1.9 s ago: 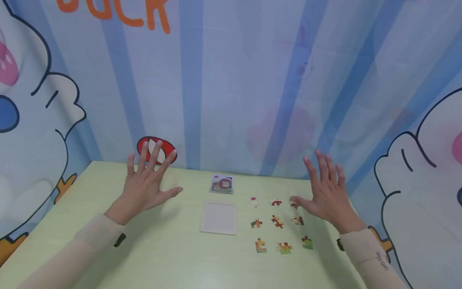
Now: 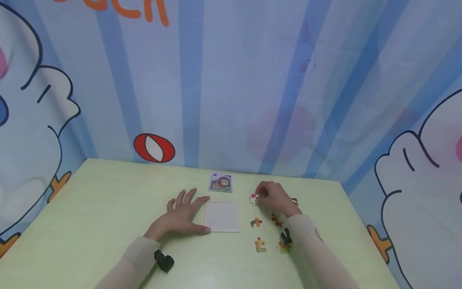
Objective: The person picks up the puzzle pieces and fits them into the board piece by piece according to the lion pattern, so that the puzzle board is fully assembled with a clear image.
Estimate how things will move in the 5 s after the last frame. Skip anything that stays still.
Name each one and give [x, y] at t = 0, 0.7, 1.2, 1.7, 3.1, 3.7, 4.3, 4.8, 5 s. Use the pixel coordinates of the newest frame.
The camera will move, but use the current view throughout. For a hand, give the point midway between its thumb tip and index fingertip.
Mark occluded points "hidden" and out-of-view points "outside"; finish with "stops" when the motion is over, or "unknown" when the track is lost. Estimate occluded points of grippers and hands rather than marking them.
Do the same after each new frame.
white puzzle piece with pink flower: [254, 199] [226, 204] [218, 206] [213, 206] stops
right hand: [253, 194] [228, 195] [221, 197] [217, 198] [239, 190] [266, 191] [270, 195] [272, 193] [272, 190]

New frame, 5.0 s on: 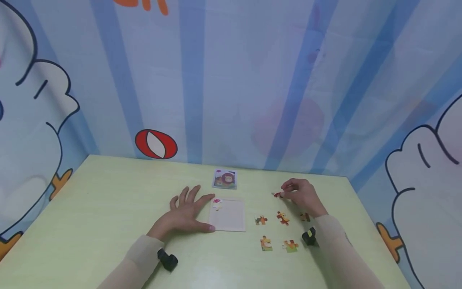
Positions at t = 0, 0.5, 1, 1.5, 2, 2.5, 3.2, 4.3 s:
white puzzle piece with red mane arc: [278, 194] [266, 192] [254, 192] [237, 198] [228, 202] stops
right hand: [276, 187] [265, 186] [254, 186] [239, 191] [230, 195] [228, 197] [229, 198] [268, 185]

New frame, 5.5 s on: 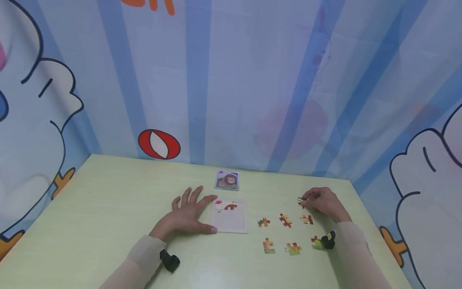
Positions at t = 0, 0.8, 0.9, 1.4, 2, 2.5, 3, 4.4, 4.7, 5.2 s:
puzzle piece with dark corner and mane edge: [302, 202] [284, 196] [280, 197] [266, 197] [248, 202] [241, 205] stops
right hand: [296, 196] [279, 189] [276, 189] [264, 189] [247, 193] [240, 197] [238, 198] [244, 197] [252, 197] [262, 206]

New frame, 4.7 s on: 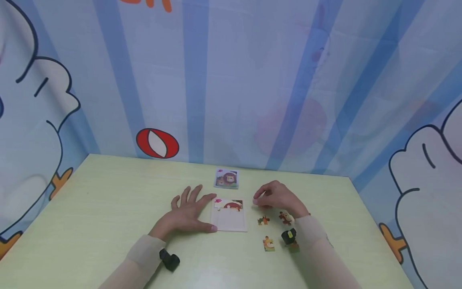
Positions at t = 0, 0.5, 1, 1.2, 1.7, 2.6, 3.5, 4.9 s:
green and orange puzzle piece: [263, 220] [263, 220] [264, 221] [264, 221] [258, 210] [236, 206] [221, 213] [220, 213]
right hand: [252, 196] [261, 204] [262, 215] [262, 214] [258, 203] [235, 199] [223, 204] [223, 205]

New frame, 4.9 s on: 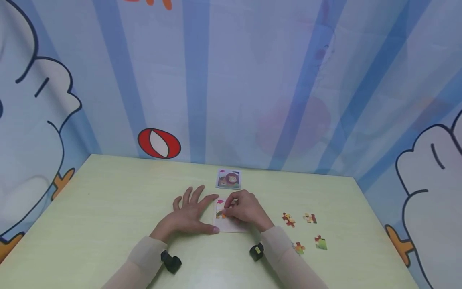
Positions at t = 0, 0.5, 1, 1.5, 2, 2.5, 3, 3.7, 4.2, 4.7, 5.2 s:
red and yellow lion face puzzle piece: [289, 219] [289, 219] [289, 219] [289, 219] [289, 219] [289, 219] [289, 219] [287, 216] [286, 214] [274, 211] [254, 209]
right hand: [225, 205] [223, 205] [223, 206] [223, 204] [229, 201] [256, 196] [278, 202] [279, 211] [280, 208] [269, 203] [250, 200]

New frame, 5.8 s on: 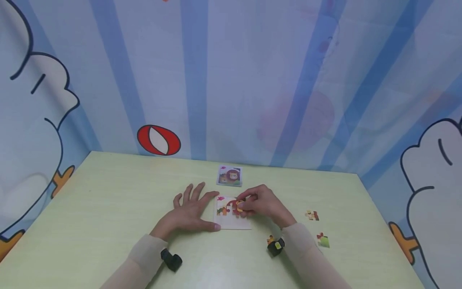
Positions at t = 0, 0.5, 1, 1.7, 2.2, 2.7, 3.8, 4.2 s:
right hand: [236, 199] [230, 201] [230, 201] [232, 200] [251, 194] [279, 195] [309, 206] [309, 209]

